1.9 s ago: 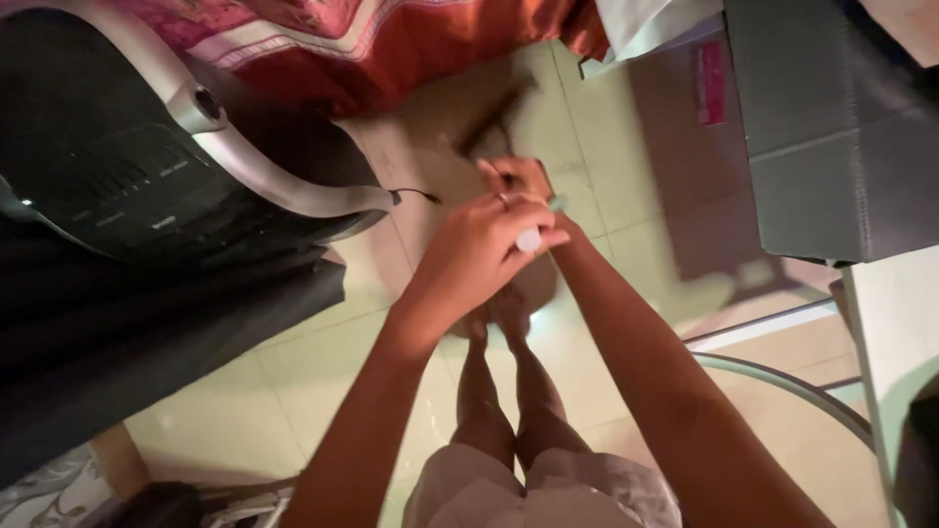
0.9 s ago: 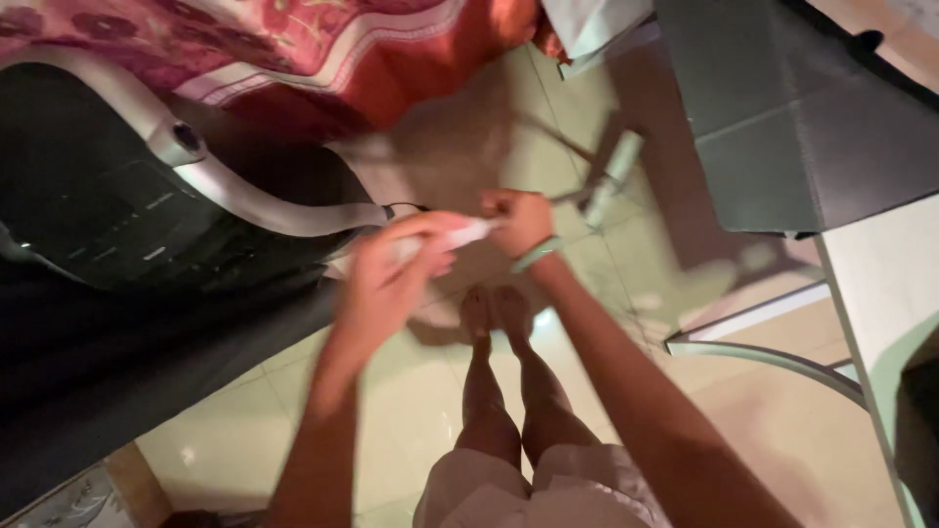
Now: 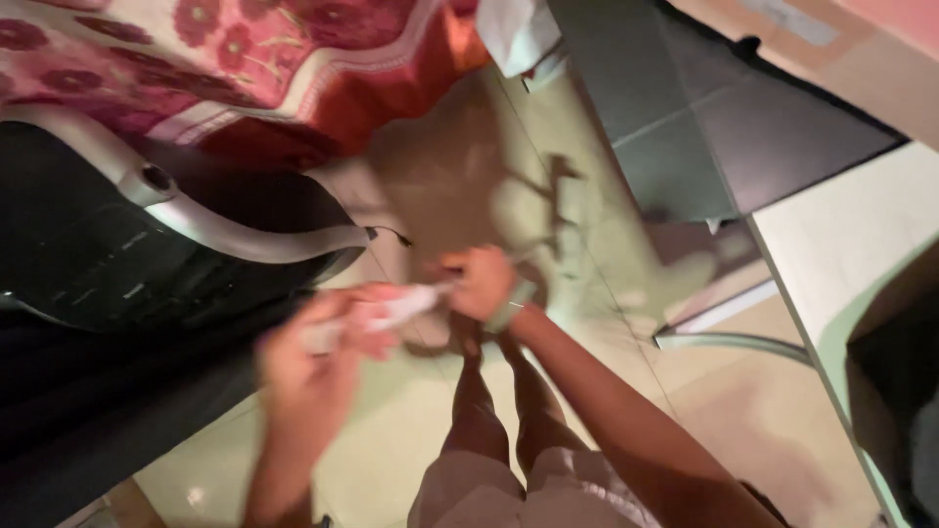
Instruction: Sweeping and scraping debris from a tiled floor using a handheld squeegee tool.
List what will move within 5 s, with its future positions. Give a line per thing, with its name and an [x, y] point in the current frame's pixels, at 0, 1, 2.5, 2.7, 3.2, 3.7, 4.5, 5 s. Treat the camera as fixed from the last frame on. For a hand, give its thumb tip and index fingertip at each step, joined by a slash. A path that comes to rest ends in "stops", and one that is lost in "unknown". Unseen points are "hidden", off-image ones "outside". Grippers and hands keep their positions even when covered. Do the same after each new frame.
long-handled floor squeegee: [525, 251] [483, 320] [610, 412] [507, 468] [659, 401] [515, 471] outside outside
left hand: [367, 306]/[389, 297] [384, 435]/[380, 421] outside/[518, 519] outside outside/[595, 509] outside outside outside
right hand: [447, 291]/[433, 273] [417, 363]/[408, 356] [520, 427]/[527, 425] [431, 476]/[435, 478] [566, 414]/[582, 415] [466, 485]/[479, 480] outside [555, 522]/[569, 525]

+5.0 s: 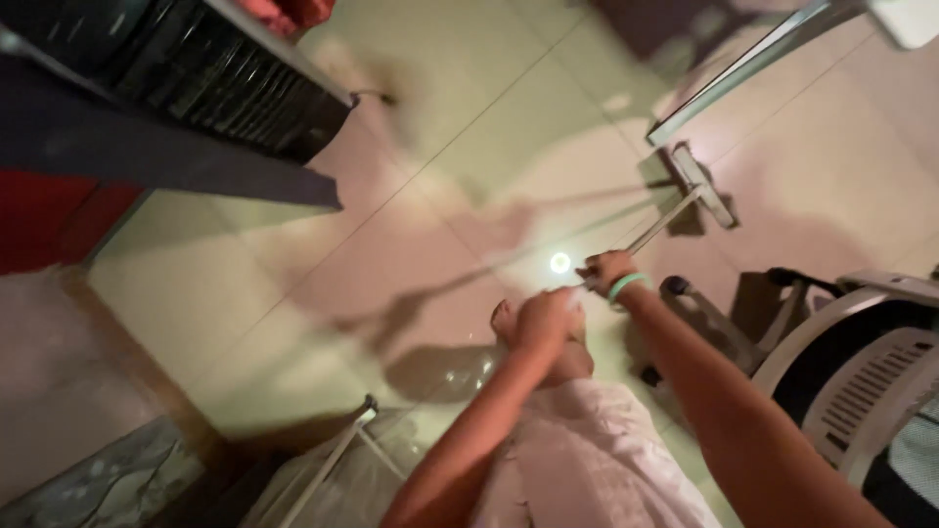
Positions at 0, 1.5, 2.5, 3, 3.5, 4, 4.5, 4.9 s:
long-handled floor squeegee: [650, 232] outside outside outside outside outside outside outside
left hand: [575, 305]/[571, 303] outside outside outside outside outside [596, 8]/[597, 4] [502, 12]/outside
right hand: [575, 275]/[591, 277] [484, 82]/[483, 89] [442, 27]/[437, 15] [444, 7]/outside outside outside [581, 44]/[598, 50] [474, 77]/[481, 75]

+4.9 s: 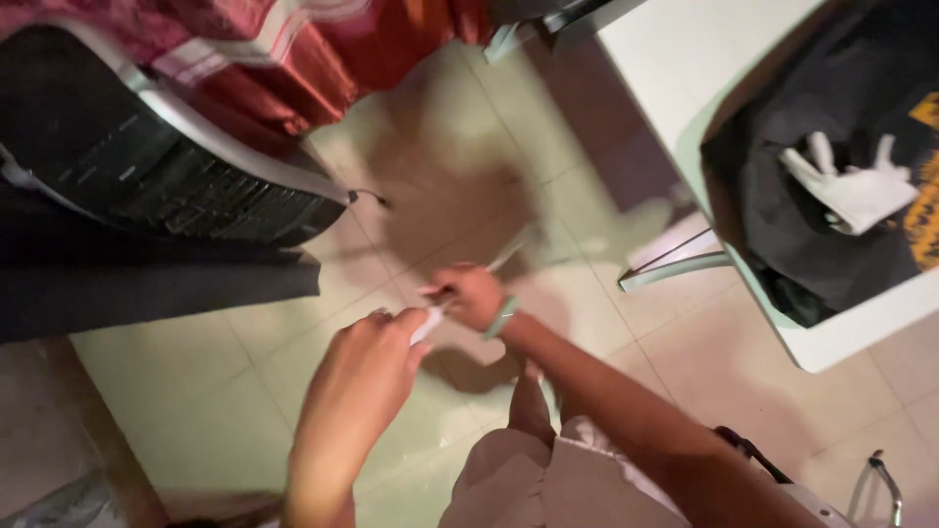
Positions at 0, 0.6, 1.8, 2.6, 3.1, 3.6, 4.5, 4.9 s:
long-handled floor squeegee: [497, 261] [688, 407] outside outside outside outside outside outside
white and black office chair: hidden outside outside outside outside outside [542, 469] [477, 420]
left hand: [433, 344]/[431, 321] [596, 436]/[602, 426] outside outside outside outside outside outside
right hand: [433, 294]/[440, 294] [602, 390]/[609, 395] [554, 476]/[560, 464] outside outside outside [634, 526]/outside [621, 436]/[610, 443]

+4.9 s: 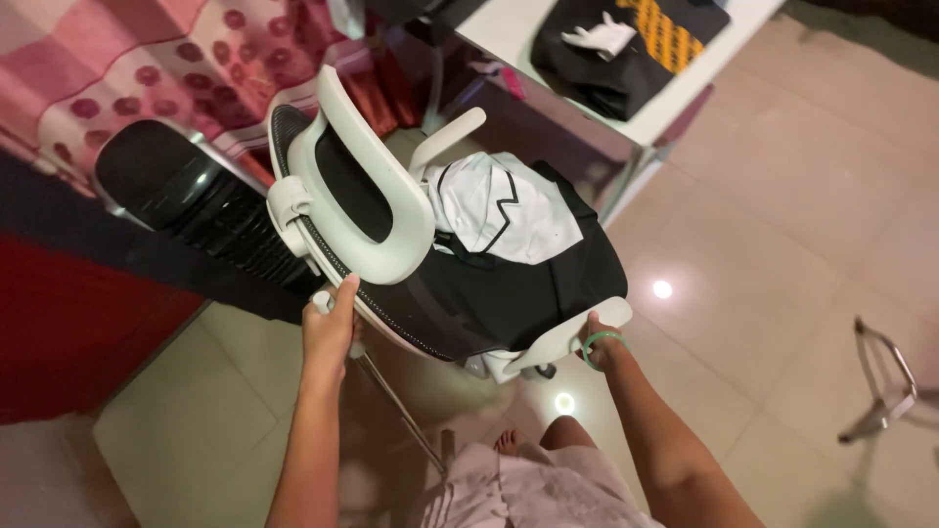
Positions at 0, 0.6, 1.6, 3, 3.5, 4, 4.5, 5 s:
long-handled floor squeegee: [396, 402] [393, 282] [410, 278] [560, 352] [453, 372] [635, 463] [561, 453] [836, 330]
white and black office chair: [448, 249] [387, 184] [438, 192] stops
left hand: [352, 278]/[355, 295] [312, 193]/[322, 217] [361, 262]/[374, 272] [534, 442]/[523, 428] [520, 418]/[524, 428] [760, 473]/[751, 473] [670, 407]/[653, 423] [903, 259]/[894, 260]
right hand: [593, 310]/[590, 327] [537, 199]/[541, 208] [478, 285]/[469, 267] [534, 424]/[535, 417] [503, 405]/[487, 412] [710, 452]/[703, 463] [601, 404]/[597, 416] [837, 270]/[842, 281]

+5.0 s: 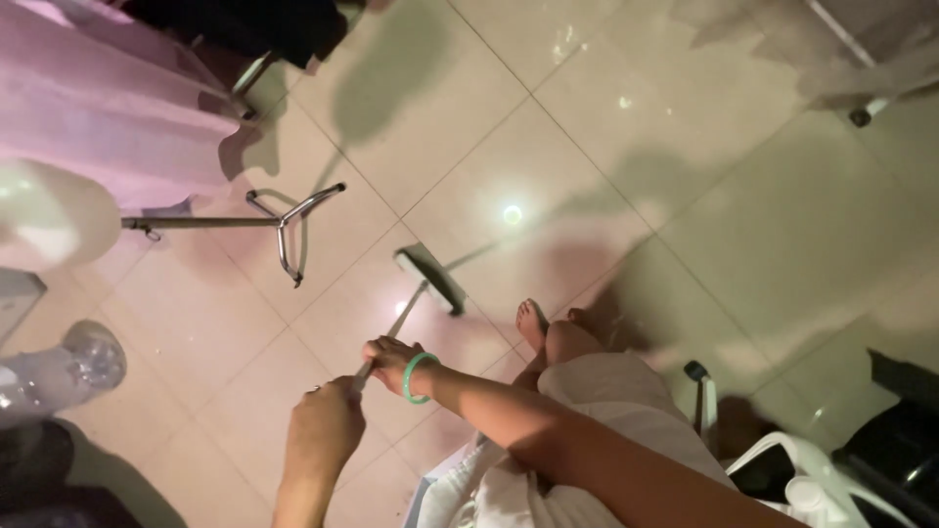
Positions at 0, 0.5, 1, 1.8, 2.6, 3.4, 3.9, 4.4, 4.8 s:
long-handled floor squeegee: [402, 315] [547, 128] [305, 214] [362, 114] [189, 253] [90, 279] [229, 42] outside outside
mannequin head with mesh cap on tripod stand: [81, 217] [81, 217] [81, 217] [81, 217] outside [22, 124] outside outside outside
left hand: [355, 397]/[357, 393] [487, 222]/[487, 213] [287, 274]/[291, 266] [306, 189]/[312, 165] [64, 334]/[62, 328] [38, 175]/[30, 162] outside outside outside
right hand: [378, 373]/[375, 361] [506, 213]/[512, 217] [318, 264]/[318, 261] [353, 178]/[358, 178] [49, 237]/outside [45, 112]/outside outside [891, 66]/[938, 18] outside

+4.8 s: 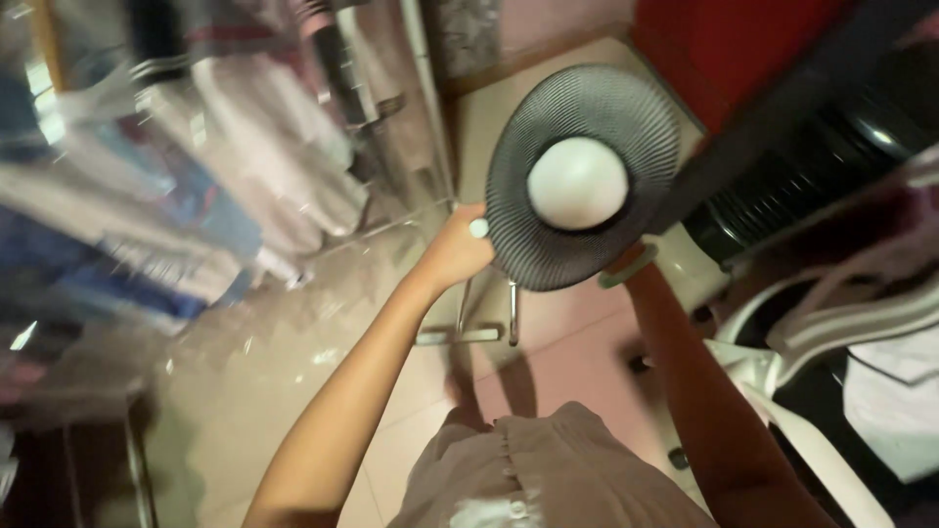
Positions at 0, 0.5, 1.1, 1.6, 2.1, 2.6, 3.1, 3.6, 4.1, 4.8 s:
long-handled floor squeegee: [464, 301] [546, 218] [598, 163] [621, 173] [610, 172] [532, 196] [378, 345] [287, 406] [302, 527] outside
mannequin head with mesh cap on tripod stand: [580, 183] [770, 174] [852, 177] [861, 189] [862, 199] [824, 208] hidden hidden hidden hidden
left hand: [513, 232]/[520, 214] [663, 185]/[704, 154] [767, 188]/[790, 163] [764, 180]/[797, 158] [718, 144]/[749, 117] [537, 150]/[547, 117] [371, 317]/[380, 312] [308, 458]/[302, 456] outside outside
right hand: [585, 250]/[581, 218] [726, 214]/[748, 184] [800, 199]/[832, 184] [812, 186]/[835, 178] [811, 227]/[823, 227] [646, 204]/[662, 198] [405, 348]/[386, 340] [311, 444]/[304, 444] outside outside

